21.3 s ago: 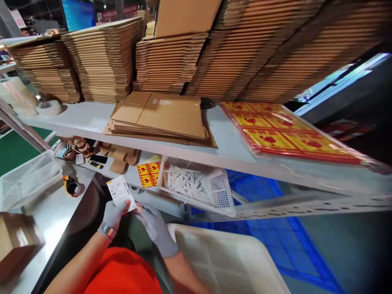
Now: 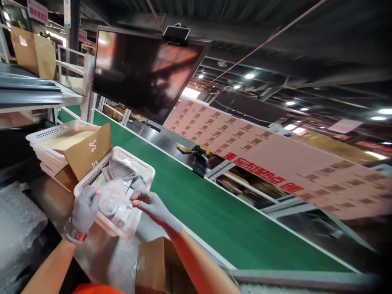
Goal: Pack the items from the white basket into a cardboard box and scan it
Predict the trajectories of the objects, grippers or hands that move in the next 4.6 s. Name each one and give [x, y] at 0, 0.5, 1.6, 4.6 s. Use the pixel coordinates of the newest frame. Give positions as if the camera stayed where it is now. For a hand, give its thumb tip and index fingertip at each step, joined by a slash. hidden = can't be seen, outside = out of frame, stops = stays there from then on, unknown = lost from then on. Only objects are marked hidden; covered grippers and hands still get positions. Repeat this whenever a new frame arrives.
round jar with light blue lid: [108, 206] [113, 196] [134, 206] [128, 205]
clear bubble wrap pouch: [114, 197] [94, 189] [111, 192] [117, 193]
left hand: [97, 191]/[100, 195] [80, 190]/[82, 195] [99, 187]/[102, 184] [104, 185]/[105, 190]
right hand: [130, 201]/[132, 202] [112, 201]/[112, 196] [131, 212]/[128, 206] [132, 205]/[130, 204]

